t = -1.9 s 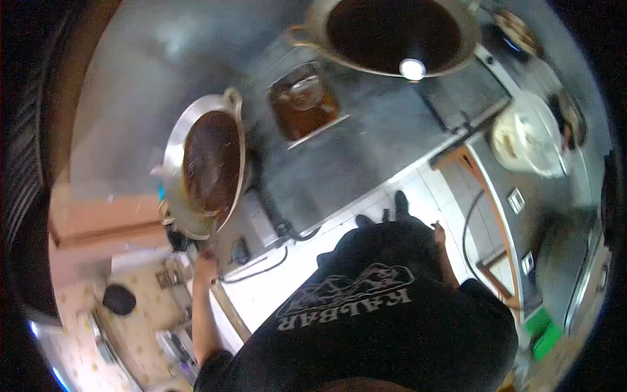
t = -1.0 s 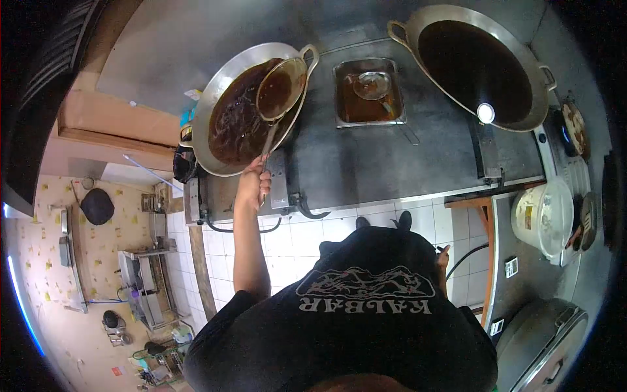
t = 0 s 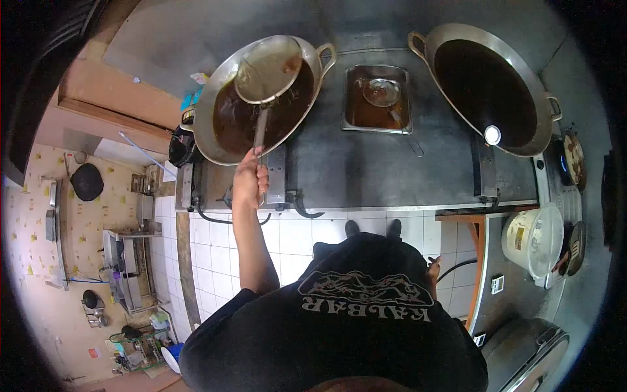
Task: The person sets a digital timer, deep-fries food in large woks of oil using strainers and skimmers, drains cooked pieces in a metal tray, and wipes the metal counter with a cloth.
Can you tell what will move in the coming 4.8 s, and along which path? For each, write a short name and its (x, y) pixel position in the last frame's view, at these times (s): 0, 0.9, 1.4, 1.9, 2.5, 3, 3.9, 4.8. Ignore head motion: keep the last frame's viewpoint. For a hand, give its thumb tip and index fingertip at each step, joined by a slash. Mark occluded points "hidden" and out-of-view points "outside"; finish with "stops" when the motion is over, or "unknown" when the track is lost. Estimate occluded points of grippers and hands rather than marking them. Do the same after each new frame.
large mesh skimmer: (267, 71) (251, 69) (275, 74) (386, 79) (384, 99) (382, 92) (381, 93) (373, 70)
left hand: (254, 156)/(262, 148) (247, 149)/(256, 148) (277, 153)/(283, 156) (342, 152)/(344, 140) (337, 151)/(340, 139) (336, 150)/(340, 140) (338, 153)/(341, 145) (330, 162)/(334, 147)
right hand: (439, 257)/(429, 256) (435, 175)/(436, 171) (415, 152)/(414, 148) stops

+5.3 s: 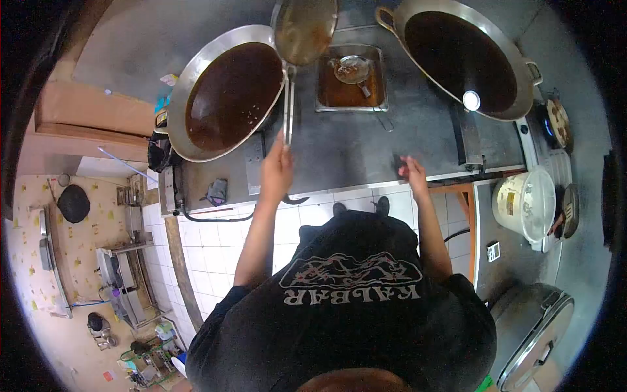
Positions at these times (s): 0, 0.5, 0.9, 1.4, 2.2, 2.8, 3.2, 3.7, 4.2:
large mesh skimmer: (305, 29) (175, 81) (201, 90) (246, 70) (249, 71) (215, 71) (197, 73) (194, 73) (191, 90)
left hand: (286, 150)/(284, 133) (177, 148)/(173, 145) (196, 150)/(196, 143) (217, 135)/(223, 128) (211, 154)/(219, 151) (217, 175)/(220, 168) (224, 167)/(225, 180) (222, 145)/(229, 151) (223, 173)/(226, 177)
right hand: (409, 158)/(400, 160) (418, 219)/(411, 220) (426, 242)/(416, 244) (428, 234)/(417, 235) (432, 229)/(420, 231) (431, 218)/(420, 222) (414, 205)/(412, 214) (351, 131)/(350, 135) (364, 102)/(358, 108)

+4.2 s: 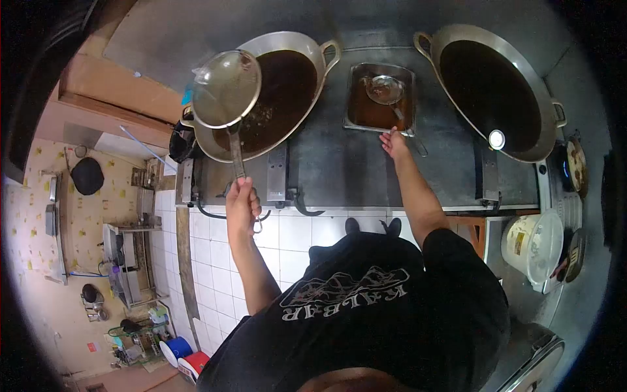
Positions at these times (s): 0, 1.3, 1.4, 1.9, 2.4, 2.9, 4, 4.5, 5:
large mesh skimmer: (225, 90) (305, 42) (343, 42) (405, 92) stops
dark grey and purple cloth: (225, 191) (225, 191) (225, 191) (225, 191) (238, 187) (365, 211) (425, 102) (417, 88) (409, 75)
left hand: (249, 179)/(251, 183) (307, 158)/(305, 154) (320, 153)/(317, 136) (331, 181)/(332, 170) (243, 190)/(240, 190) (372, 206)/(372, 190) (363, 247)/(364, 240) (342, 156)/(337, 152) (351, 133)/(351, 135)
right hand: (393, 125)/(386, 130) (444, 232)/(440, 242) (449, 242)/(444, 251) (435, 252)/(433, 259) (432, 270)/(435, 275) (378, 203)/(382, 186) (419, 107)/(426, 97) unknown

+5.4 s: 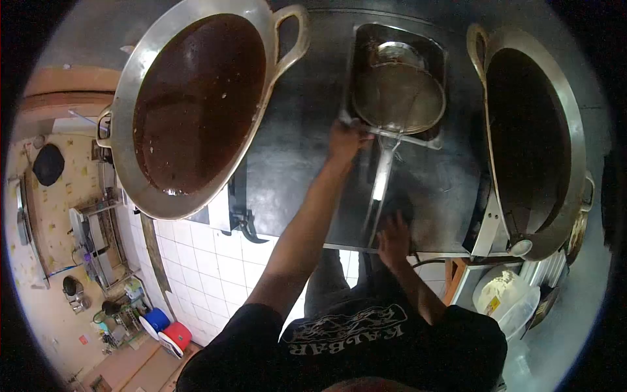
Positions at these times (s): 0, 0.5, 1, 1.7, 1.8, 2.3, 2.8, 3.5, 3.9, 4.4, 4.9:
rectangular metal tray: (396, 84) (406, 85) (406, 85) (414, 86) (413, 85) (408, 79) stops
dark grey and purple cloth: (396, 213) (321, 101) (309, 142) (457, 222) (456, 226) (440, 337) hidden (322, 3) outside outside (321, 34)
left hand: (359, 121)/(357, 120) (291, 226)/(291, 225) (278, 320)/(278, 317) (378, 125)/(378, 125) (375, 121)/(372, 121) (272, 244)/(274, 239) (259, 287)/(260, 284) (264, 283)/(264, 281) (268, 284)/(268, 281) (266, 278)/(267, 275) (263, 277)/(263, 273)
right hand: (382, 234)/(387, 220) (311, 114)/(318, 99) (299, 155)/(294, 141) (441, 230)/(453, 218) (444, 236)/(451, 226) (482, 271)/(450, 233) unknown

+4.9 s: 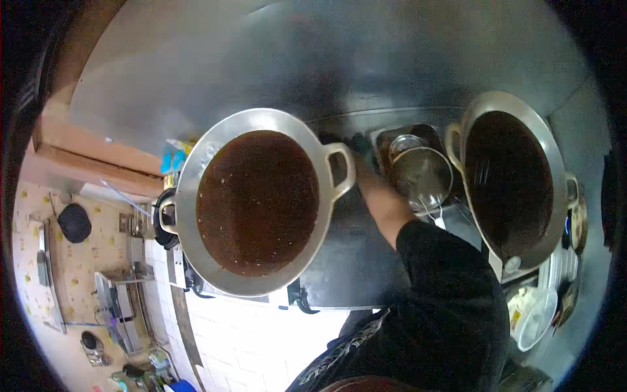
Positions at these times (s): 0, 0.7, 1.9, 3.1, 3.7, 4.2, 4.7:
large mesh skimmer: (422, 179) (422, 179) (422, 179) (380, 186) (370, 130) (168, 204) (223, 227)
dark grey and purple cloth: (345, 144) (440, 262) (448, 264) stops
left hand: (318, 340)/(317, 337) (391, 226)/(391, 225) (423, 289)/(418, 281) (349, 321)/(347, 311) (333, 321)/(329, 308) (178, 300)/(172, 298) (206, 298)/(205, 292)
right hand: (337, 150)/(335, 147) (437, 279)/(444, 266) (418, 307)/(415, 298) (425, 244)/(419, 241) (426, 239)/(416, 243) (439, 319)/(436, 322) (436, 372)/(435, 374)

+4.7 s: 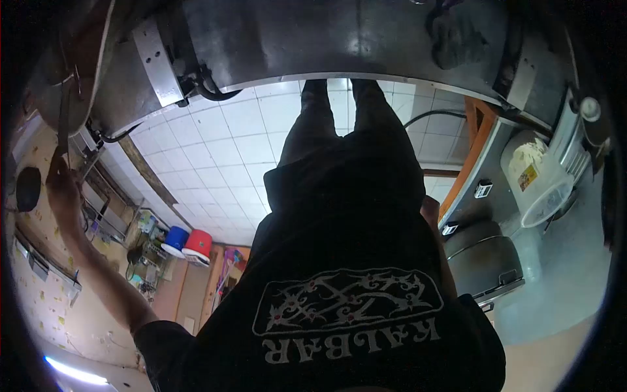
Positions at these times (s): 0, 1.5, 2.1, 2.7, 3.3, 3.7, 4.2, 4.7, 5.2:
left hand: (62, 163)/(65, 153) (57, 158)/(59, 132) (51, 179)/(47, 160) (60, 106)/(61, 99) (44, 136)/(48, 111) (53, 161)/(52, 138) (79, 185)/(80, 162) (85, 199)/(83, 189) (108, 186)/(99, 175)
right hand: (417, 197)/(416, 198) (366, 85)/(374, 85) (420, 125)/(420, 135) (418, 103)/(420, 115) (414, 101)/(415, 115) (411, 98)/(415, 111) (416, 99)/(416, 111) (461, 55)/(451, 51) (426, 22)/(420, 6)

